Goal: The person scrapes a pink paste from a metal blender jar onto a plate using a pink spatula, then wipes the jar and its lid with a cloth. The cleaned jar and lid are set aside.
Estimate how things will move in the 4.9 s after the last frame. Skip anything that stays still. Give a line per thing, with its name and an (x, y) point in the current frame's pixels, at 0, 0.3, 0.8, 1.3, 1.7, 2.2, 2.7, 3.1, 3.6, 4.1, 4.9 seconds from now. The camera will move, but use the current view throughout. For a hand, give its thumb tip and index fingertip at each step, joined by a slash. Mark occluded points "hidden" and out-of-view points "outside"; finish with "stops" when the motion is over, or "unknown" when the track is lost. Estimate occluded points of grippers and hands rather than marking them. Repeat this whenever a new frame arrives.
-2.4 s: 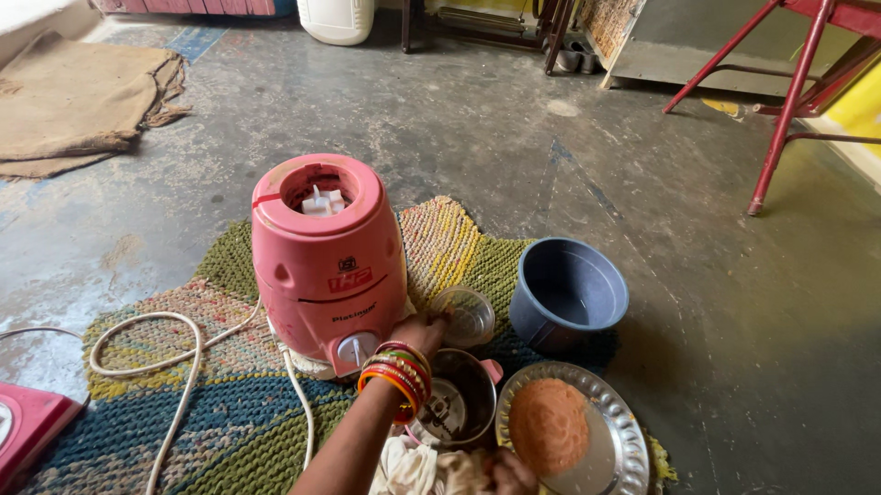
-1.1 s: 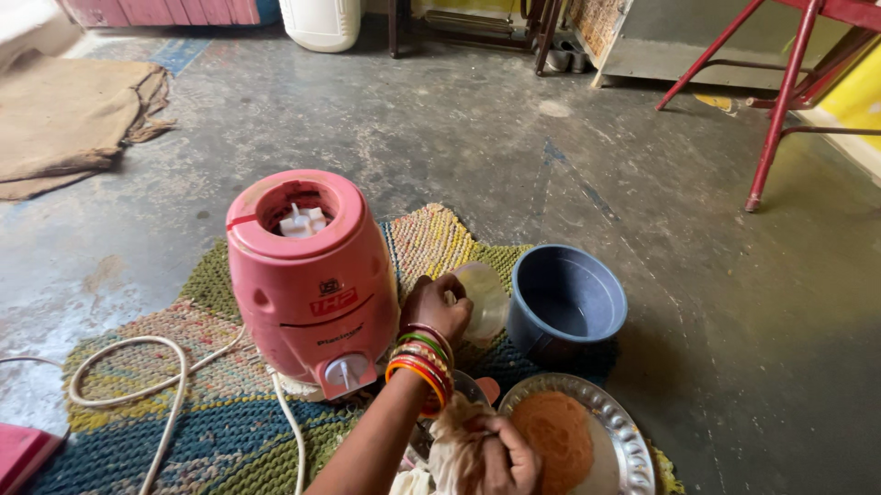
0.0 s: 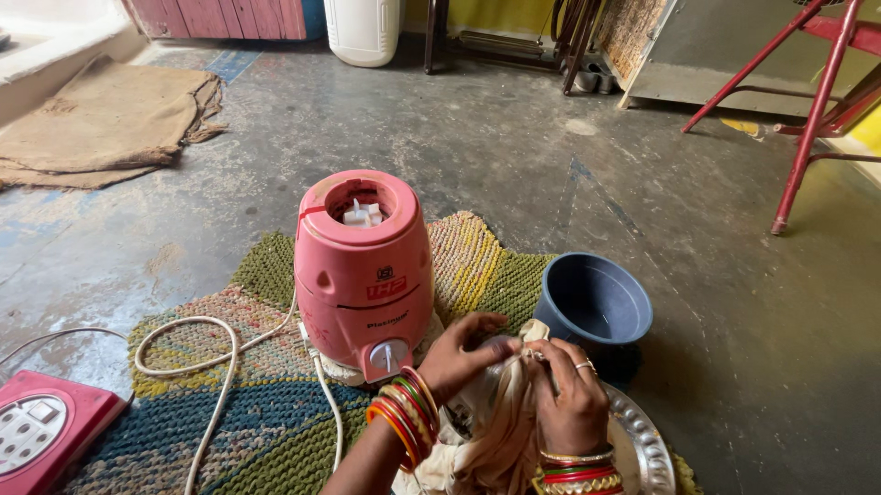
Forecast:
clear plastic jar lid: (482, 378) (485, 388) (484, 371) (486, 375) (486, 362) (496, 364) (493, 354) (487, 348) (497, 343) (499, 350) (498, 360)
off-white wiping cloth: (496, 426) (491, 447) (488, 443) (491, 444) (493, 446) (491, 447) (496, 438) (493, 425) (470, 449) (461, 464) (483, 455)
left hand: (513, 346)/(503, 328) (491, 319)/(523, 362) (505, 332)/(505, 327) (500, 330)/(506, 325) (502, 338)/(505, 316) (498, 320)/(512, 314) (488, 331)/(495, 315) (478, 314)/(495, 311) (486, 315)/(490, 312) (485, 307)/(496, 316) (483, 317)/(507, 335)
right hand: (530, 358)/(538, 344) (511, 364)/(516, 345) (521, 362)/(529, 363) (527, 344)/(542, 338) (529, 343)/(540, 338) (530, 359)/(541, 356) (520, 360)/(527, 358) (528, 341)/(526, 339) (489, 371)/(499, 359) (481, 404)/(497, 390) (513, 369)/(522, 371)

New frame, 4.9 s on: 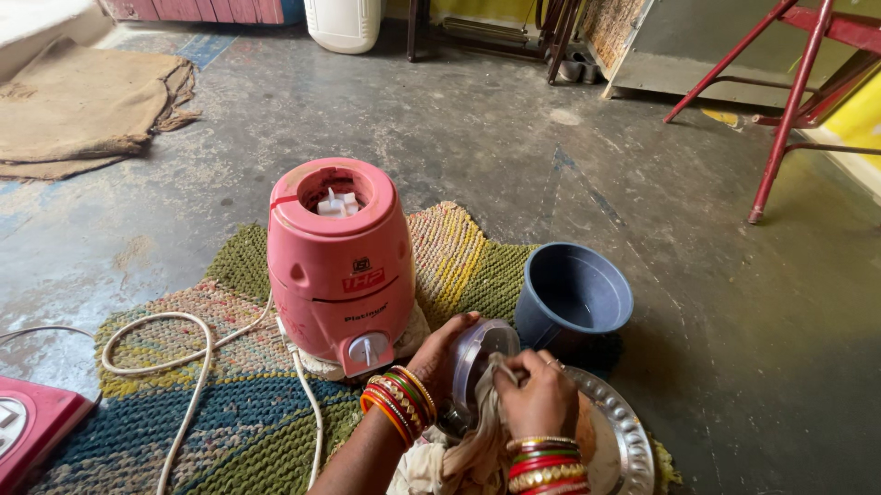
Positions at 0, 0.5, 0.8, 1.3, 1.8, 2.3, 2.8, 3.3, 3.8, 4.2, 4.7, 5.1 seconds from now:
clear plastic jar lid: (483, 355) (486, 346) (477, 351) (488, 348) (486, 344) (488, 344) (489, 339) (483, 343) (504, 333) (489, 347) (497, 349) (483, 351)
off-white wiping cloth: (468, 451) (458, 447) (448, 457) (458, 447) (440, 457) (444, 447) (446, 429) (438, 455) (456, 437) (441, 454) (435, 457) (472, 439)
left hand: (468, 312)/(492, 329) (458, 308)/(477, 313) (464, 302)/(488, 316) (459, 304)/(480, 306) (466, 302)/(490, 309) (466, 300)/(497, 308) (465, 301)/(498, 308) (466, 303)/(489, 307) (482, 306)/(499, 304) (469, 301)/(500, 311) (471, 311)/(498, 318) (463, 302)/(500, 332)
right hand: (498, 363)/(508, 365) (484, 356)/(473, 335) (487, 362)/(476, 336) (489, 369)/(478, 324) (482, 383)/(490, 330) (467, 378)/(467, 338) (482, 367)/(471, 339) (454, 386)/(464, 376) (485, 348)/(479, 351) (465, 391)/(474, 383) (461, 392)/(468, 379) (520, 366)/(519, 360)

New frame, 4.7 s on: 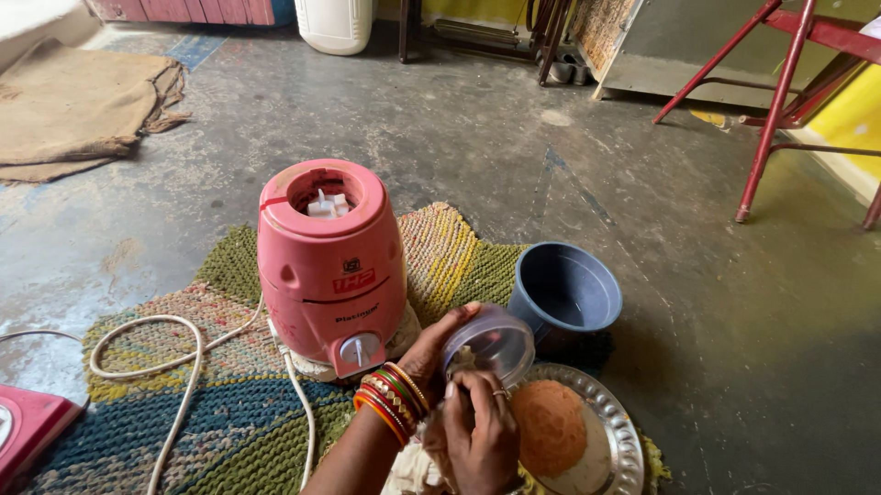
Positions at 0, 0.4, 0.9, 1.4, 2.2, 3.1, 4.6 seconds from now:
clear plastic jar lid: (490, 346) (476, 349) (485, 341) (475, 348) (463, 335) (471, 342) (459, 321)
off-white wiping cloth: (428, 454) (466, 437) (442, 453) (433, 456) (446, 440) (470, 435) (461, 429)
left hand: (464, 309)/(491, 316) (456, 300)/(492, 330) (456, 298)/(485, 321) (449, 303)/(479, 322) (436, 297)/(465, 314) (439, 297)/(476, 311) (421, 287)/(456, 290)
right hand: (454, 389)/(461, 377) (513, 364)/(512, 358) (462, 366)/(451, 344) (471, 385)/(472, 367) (466, 380)/(444, 370) (501, 344)/(517, 350) (504, 376)/(483, 364)

